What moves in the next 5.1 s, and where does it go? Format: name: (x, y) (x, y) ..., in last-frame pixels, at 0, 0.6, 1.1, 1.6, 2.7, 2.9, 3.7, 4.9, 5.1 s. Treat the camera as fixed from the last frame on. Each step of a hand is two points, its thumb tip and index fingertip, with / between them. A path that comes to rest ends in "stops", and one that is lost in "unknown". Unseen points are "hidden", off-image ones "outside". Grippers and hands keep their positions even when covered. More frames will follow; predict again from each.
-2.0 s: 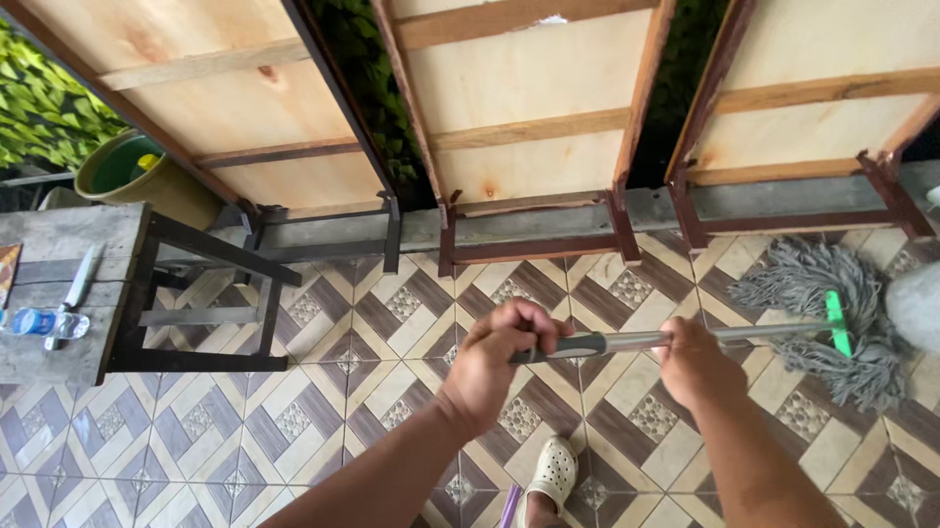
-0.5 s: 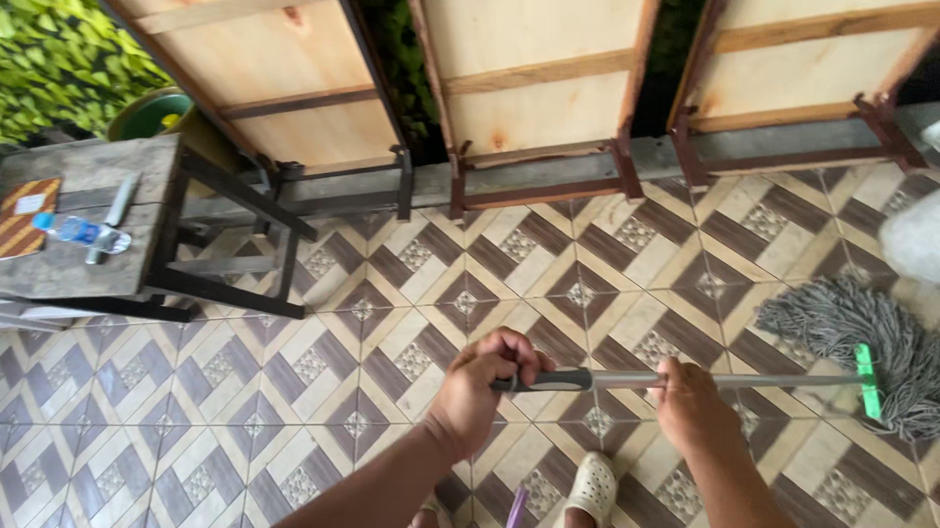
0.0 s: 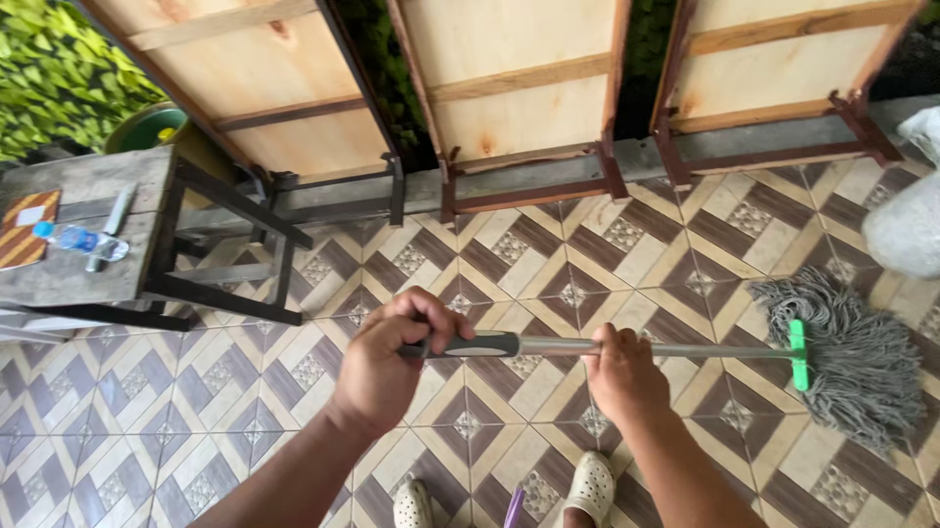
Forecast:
gray string mop with metal handle and green clamp: (676, 349) (303, 399) (714, 491) outside outside outside outside outside outside
left hand: (415, 331)/(437, 326) outside (443, 440)/(466, 430) (539, 506)/(566, 517) outside outside outside outside outside
right hand: (586, 350)/(602, 351) (242, 395)/(270, 380) (620, 453)/(631, 446) (692, 488)/(698, 474) outside outside outside outside outside

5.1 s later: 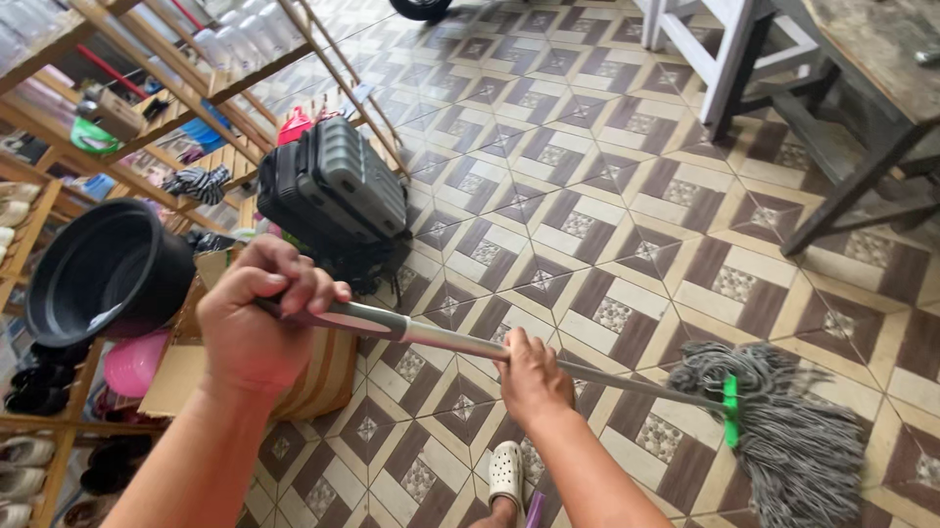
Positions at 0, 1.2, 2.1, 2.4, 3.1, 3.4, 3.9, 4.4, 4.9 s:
gray string mop with metal handle and green clamp: (585, 373) (326, 325) (573, 489) (462, 441) outside outside outside outside (327, 384)
left hand: (272, 280)/(291, 272) outside (378, 310)/(390, 311) (181, 226)/(188, 235) outside (295, 317)/(309, 333) (313, 293)/(316, 304) outside (165, 53)/(166, 81)
right hand: (500, 357)/(512, 353) (290, 357)/(304, 346) (534, 442)/(546, 441) (410, 372)/(428, 374) outside (481, 471)/(495, 481) (441, 463)/(445, 480) outside (351, 292)/(359, 305)

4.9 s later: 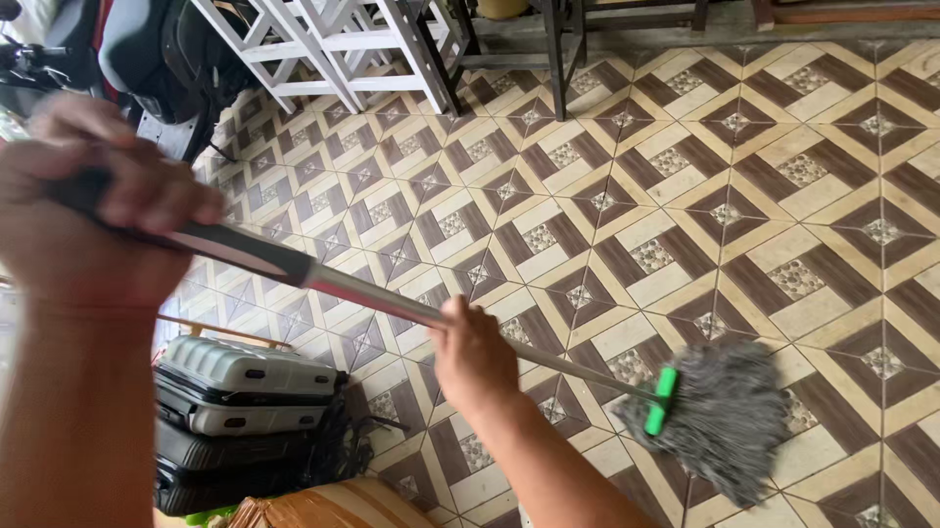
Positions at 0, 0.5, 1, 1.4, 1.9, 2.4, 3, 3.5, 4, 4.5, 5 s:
gray string mop with metal handle and green clamp: (532, 355) (726, 416) outside outside outside outside outside outside outside hidden hidden
left hand: (78, 151)/(107, 177) (415, 151)/(439, 168) outside outside outside outside outside outside outside unknown
right hand: (433, 316)/(446, 327) (600, 348)/(615, 348) outside outside outside outside outside outside outside outside outside

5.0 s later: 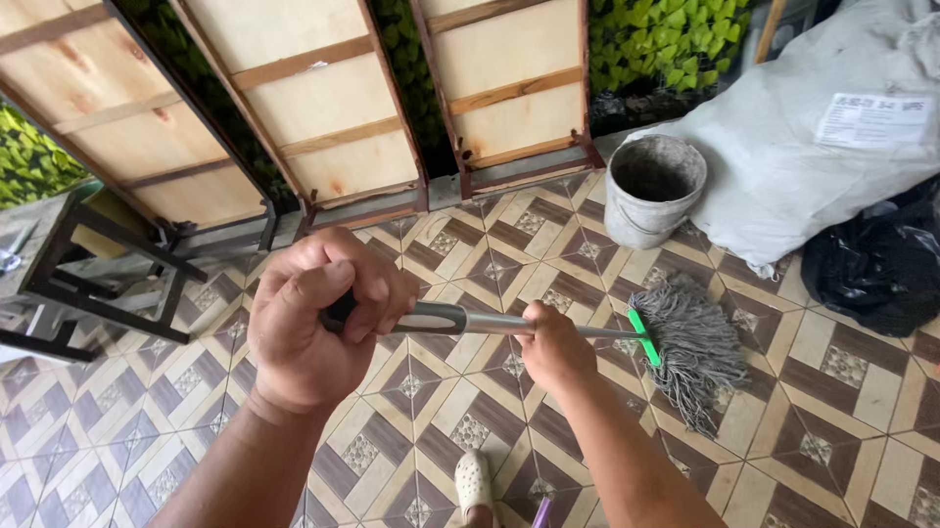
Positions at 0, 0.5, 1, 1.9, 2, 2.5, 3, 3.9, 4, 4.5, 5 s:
gray string mop with metal handle and green clamp: (585, 331) (644, 288) (454, 237) (650, 229) (626, 234) (367, 226) (431, 196) (413, 215) (466, 219) (720, 287) (652, 174)
left hand: (335, 267)/(366, 298) (502, 316)/(524, 304) (160, 179)/(185, 184) (481, 235)/(493, 232) (452, 233)/(462, 235) (88, 210)/(124, 215) (214, 171)/(232, 170) (135, 151)/(158, 150) (225, 162)/(241, 162) (541, 167)/(550, 173) (466, 31)/(482, 53)
right hand: (522, 325)/(531, 328) (624, 328)/(622, 329) (412, 272)/(424, 272) (605, 288)/(609, 288) (585, 291)/(591, 294) (351, 278)/(356, 278) (414, 247)/(423, 252) (367, 253)/(382, 254) (423, 259)/(435, 262) (643, 313)/(653, 317) (582, 213)/(590, 212)

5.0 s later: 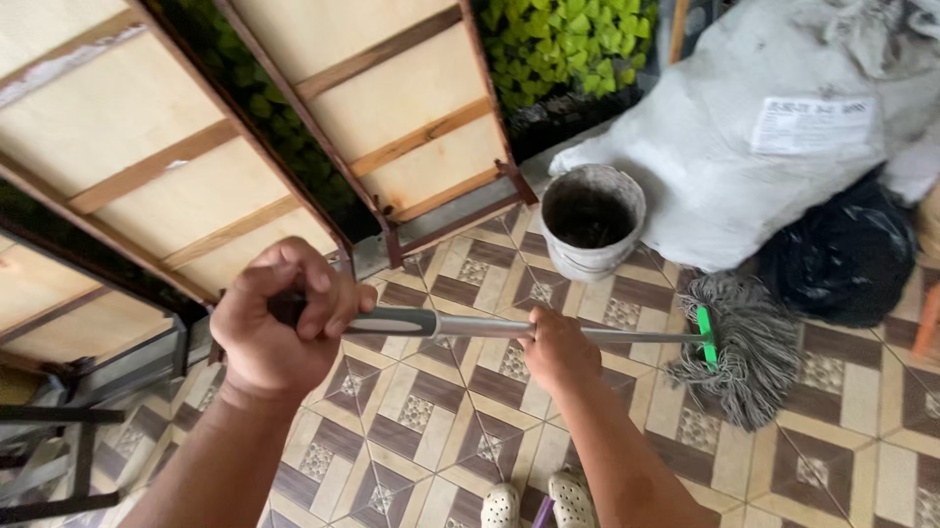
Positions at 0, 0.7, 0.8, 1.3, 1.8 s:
gray string mop with metal handle and green clamp: (599, 334) outside outside (797, 463) outside
left hand: (284, 264)/(317, 287) outside (832, 471)/(811, 513) (567, 68)/(587, 134) outside
right hand: (526, 341)/(536, 333) outside outside (647, 362)/(663, 361) outside

